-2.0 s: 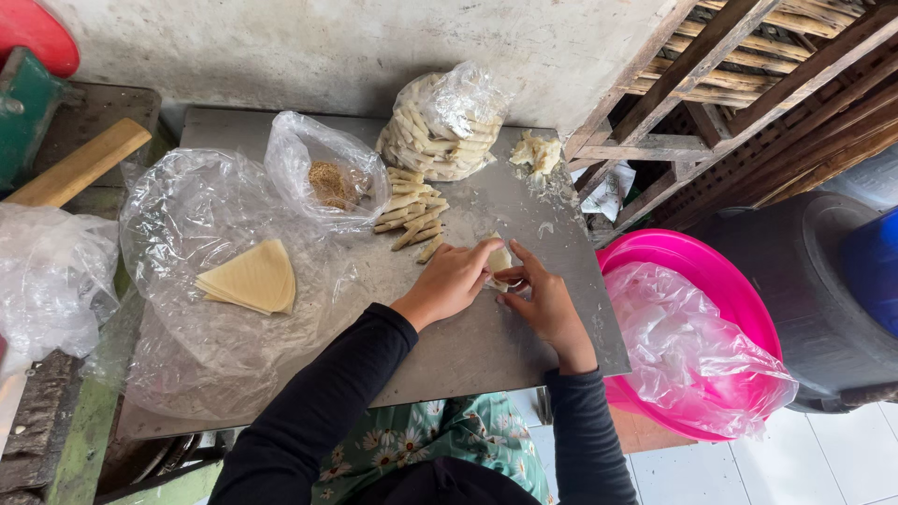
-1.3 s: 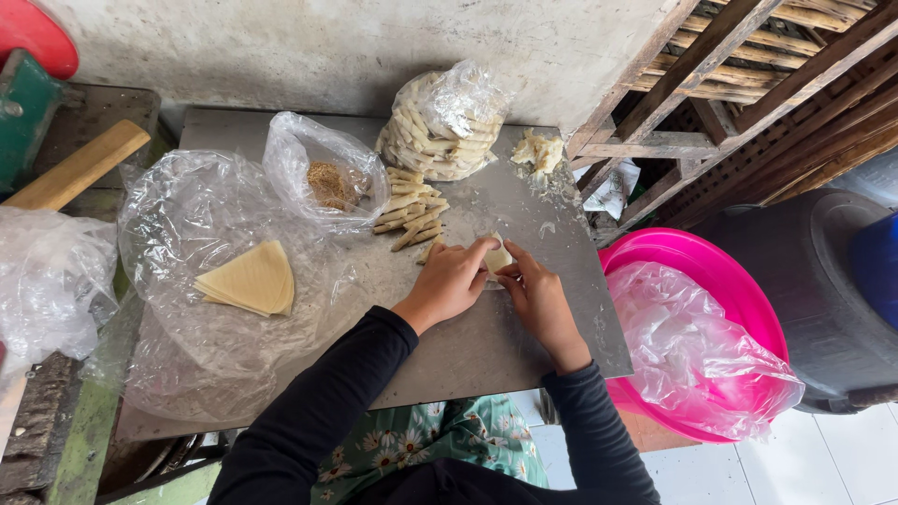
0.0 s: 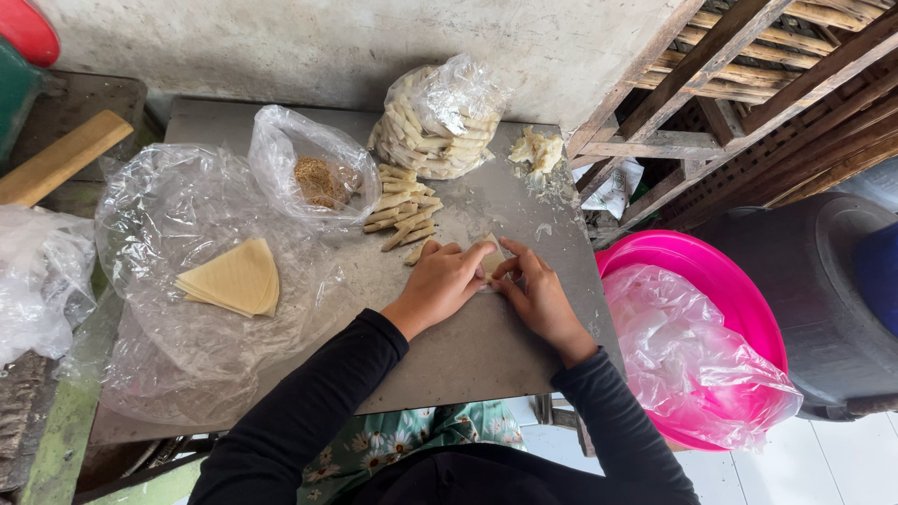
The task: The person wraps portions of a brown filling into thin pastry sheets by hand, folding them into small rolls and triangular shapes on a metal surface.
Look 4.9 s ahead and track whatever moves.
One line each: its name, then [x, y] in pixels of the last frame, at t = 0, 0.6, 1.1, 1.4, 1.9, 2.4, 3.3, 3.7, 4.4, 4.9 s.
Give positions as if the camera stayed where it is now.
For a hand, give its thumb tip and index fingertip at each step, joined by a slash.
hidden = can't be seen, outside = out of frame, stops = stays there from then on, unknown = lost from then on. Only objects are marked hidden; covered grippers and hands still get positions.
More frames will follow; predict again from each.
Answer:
pastry sheet rolled around filling: [490, 258] [488, 256] [489, 250] [489, 255] [488, 249] [488, 251] [488, 248] [483, 239] [492, 217] [451, 196]
left hand: [482, 279]/[492, 251] [484, 268]/[490, 246] [484, 261]/[479, 236] [484, 265]/[489, 248] [482, 257]/[484, 235] [475, 251]/[488, 241] [487, 259]/[485, 225] [482, 262]/[480, 206] [464, 298]/[480, 274] [469, 293]/[479, 276]
right hand: [495, 284]/[503, 240] [498, 273]/[501, 235] [497, 262]/[509, 232] [503, 266]/[501, 236] [499, 260]/[501, 235] [497, 261]/[499, 231] [498, 256]/[514, 221] [495, 227]/[510, 188] [496, 211]/[496, 187] [529, 233]/[490, 215]

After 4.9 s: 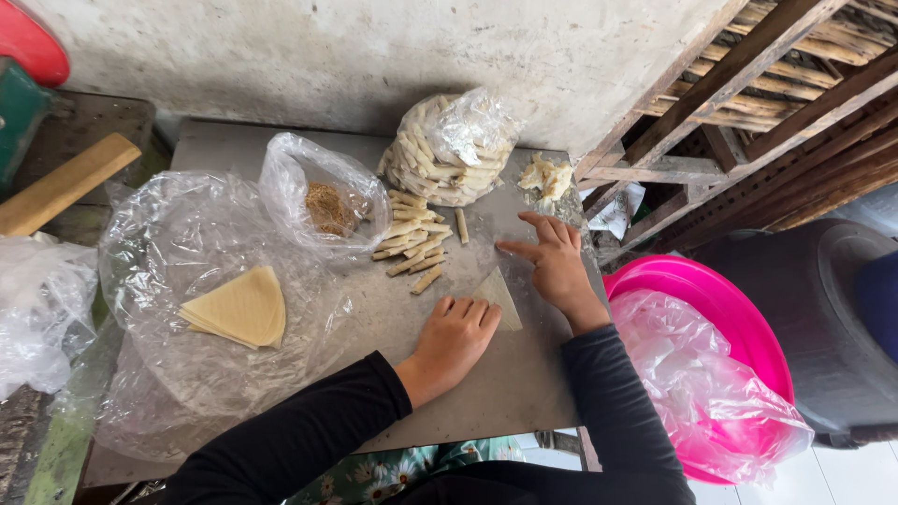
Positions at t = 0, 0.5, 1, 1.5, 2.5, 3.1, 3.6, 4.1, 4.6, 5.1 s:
left hand: [481, 326]/[492, 310] [477, 328]/[491, 312] [479, 328]/[492, 311] [481, 328]/[495, 311] [481, 329]/[492, 315] [480, 330]/[493, 314] [478, 329]/[494, 309] [466, 320]/[473, 298] [469, 308]/[473, 300] [471, 311]/[467, 308]
right hand: [542, 264]/[502, 246] [606, 246]/[575, 223] [590, 234]/[565, 205] [582, 229]/[558, 211] [518, 288]/[497, 269] [540, 289]/[498, 269] [543, 274]/[515, 246] [399, 237]/[384, 223] [348, 241]/[343, 220] [360, 220]/[354, 205]

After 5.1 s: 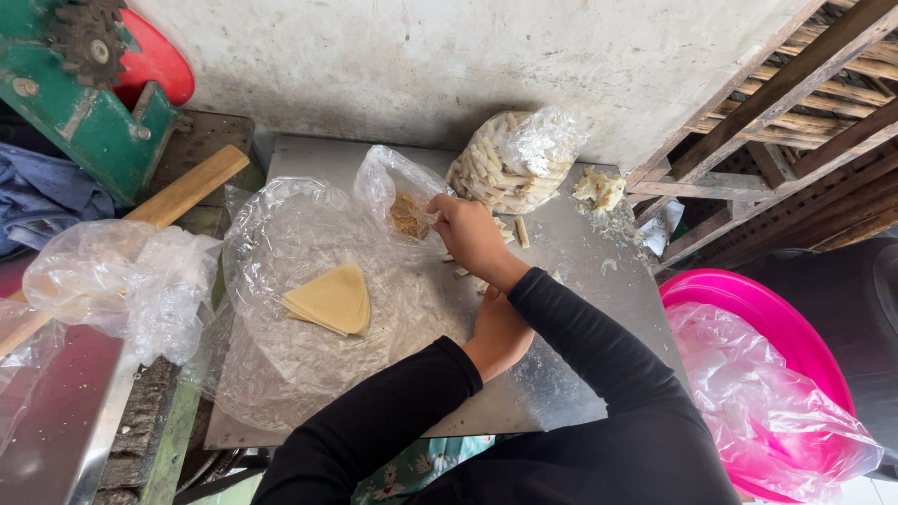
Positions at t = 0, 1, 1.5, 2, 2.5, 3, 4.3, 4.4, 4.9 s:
small metal spoon: [425, 222] [552, 274] [593, 324] [591, 323] [597, 327] [499, 219] hidden hidden hidden
left hand: [530, 312]/[526, 309] [541, 317]/[542, 291] [539, 319]/[540, 291] [538, 318]/[539, 292] [529, 315]/[535, 283] [538, 314]/[533, 298] [547, 315]/[551, 277] [554, 312]/[560, 280] [555, 319]/[568, 283]
right hand: [437, 223]/[432, 209] [542, 257]/[543, 239] [608, 334]/[607, 318] [613, 334]/[609, 316] [645, 349]/[627, 328] [504, 239]/[510, 216] [584, 327]/[588, 307] stops

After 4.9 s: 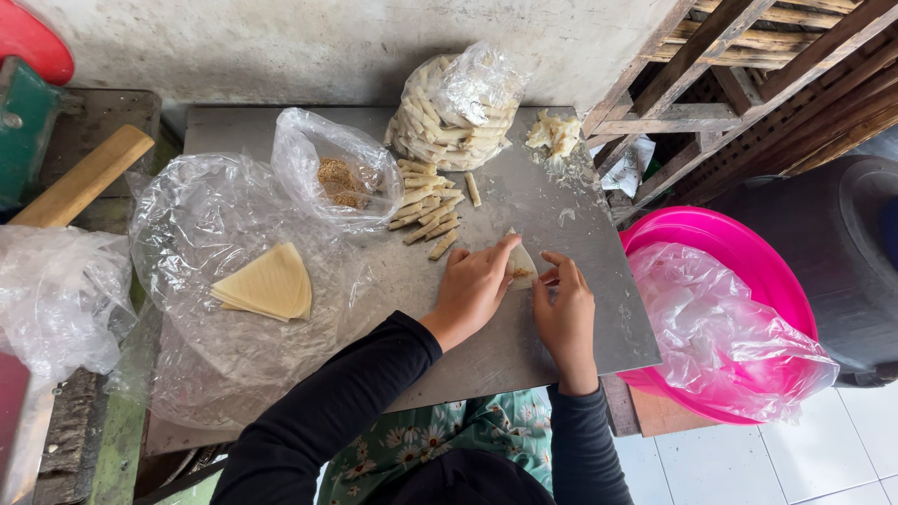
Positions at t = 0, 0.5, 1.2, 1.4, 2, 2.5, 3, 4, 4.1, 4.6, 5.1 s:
thin pastry wrapper: [521, 265] [515, 263] [515, 257] [512, 259] [509, 252] [510, 251] [509, 245] stops
left hand: [509, 276]/[517, 237] [514, 281]/[521, 245] [504, 271]/[513, 237] [510, 285]/[517, 238] [504, 263]/[508, 234] [506, 261]/[515, 238] [504, 260]/[502, 227] [512, 253]/[503, 222] [510, 253]/[510, 228] [503, 253]/[516, 228] [509, 249]/[509, 224]
right hand: [540, 282]/[546, 256] [530, 281]/[538, 251] [519, 281]/[526, 237] [521, 273]/[525, 235] [513, 262]/[521, 225] [520, 263]/[521, 225] [514, 263]/[524, 225] [520, 259]/[529, 219] stops

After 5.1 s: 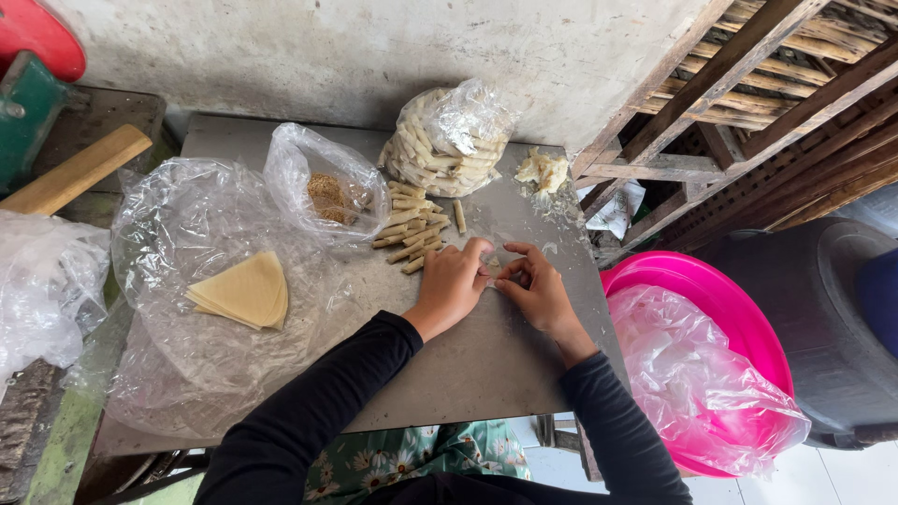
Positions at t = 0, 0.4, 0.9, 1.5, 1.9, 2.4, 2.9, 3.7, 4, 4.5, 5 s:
thin pastry wrapper: [490, 269] [491, 274] [492, 271] [490, 268] [490, 269] [491, 269] [494, 260] [440, 211] [442, 212] stops
left hand: [488, 276]/[489, 251] [489, 280]/[493, 260] [487, 269]/[497, 249] [484, 265]/[486, 238] [487, 270]/[493, 246] [484, 265]/[482, 233] [484, 257]/[485, 230] [440, 227]/[438, 196] [459, 231]/[451, 202] [281, 246]/[271, 223] [203, 301]/[188, 272]
right hand: [497, 284]/[506, 246] [499, 286]/[503, 255] [497, 279]/[502, 253] [498, 270]/[504, 247] [501, 276]/[504, 247] [498, 265]/[508, 237] [508, 227]/[524, 211] [510, 229]/[522, 218] [507, 230]/[517, 221] [504, 242]/[511, 231] [503, 243]/[510, 235]

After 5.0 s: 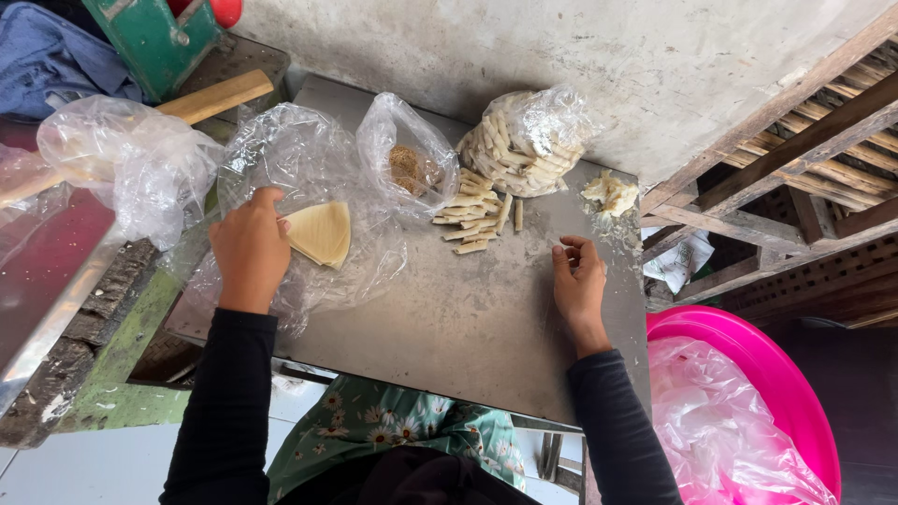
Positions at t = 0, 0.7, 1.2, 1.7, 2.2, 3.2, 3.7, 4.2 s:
triangular pastry sheet: hidden [512, 235] [544, 253] [536, 264] stops
left hand: [282, 223]/[278, 196] [505, 226]/[497, 198] [540, 252]/[533, 232] [521, 258]/[521, 232] [520, 255]/[525, 229] [525, 283]/[541, 263] [532, 288]/[539, 261] [524, 279]/[533, 254]
right hand: [556, 247]/[566, 241] [517, 289]/[553, 235] [564, 249]/[581, 226] [554, 262]/[574, 231] [551, 258]/[569, 231] [556, 290]/[558, 247] [546, 304]/[557, 250] [630, 225]/[610, 197]

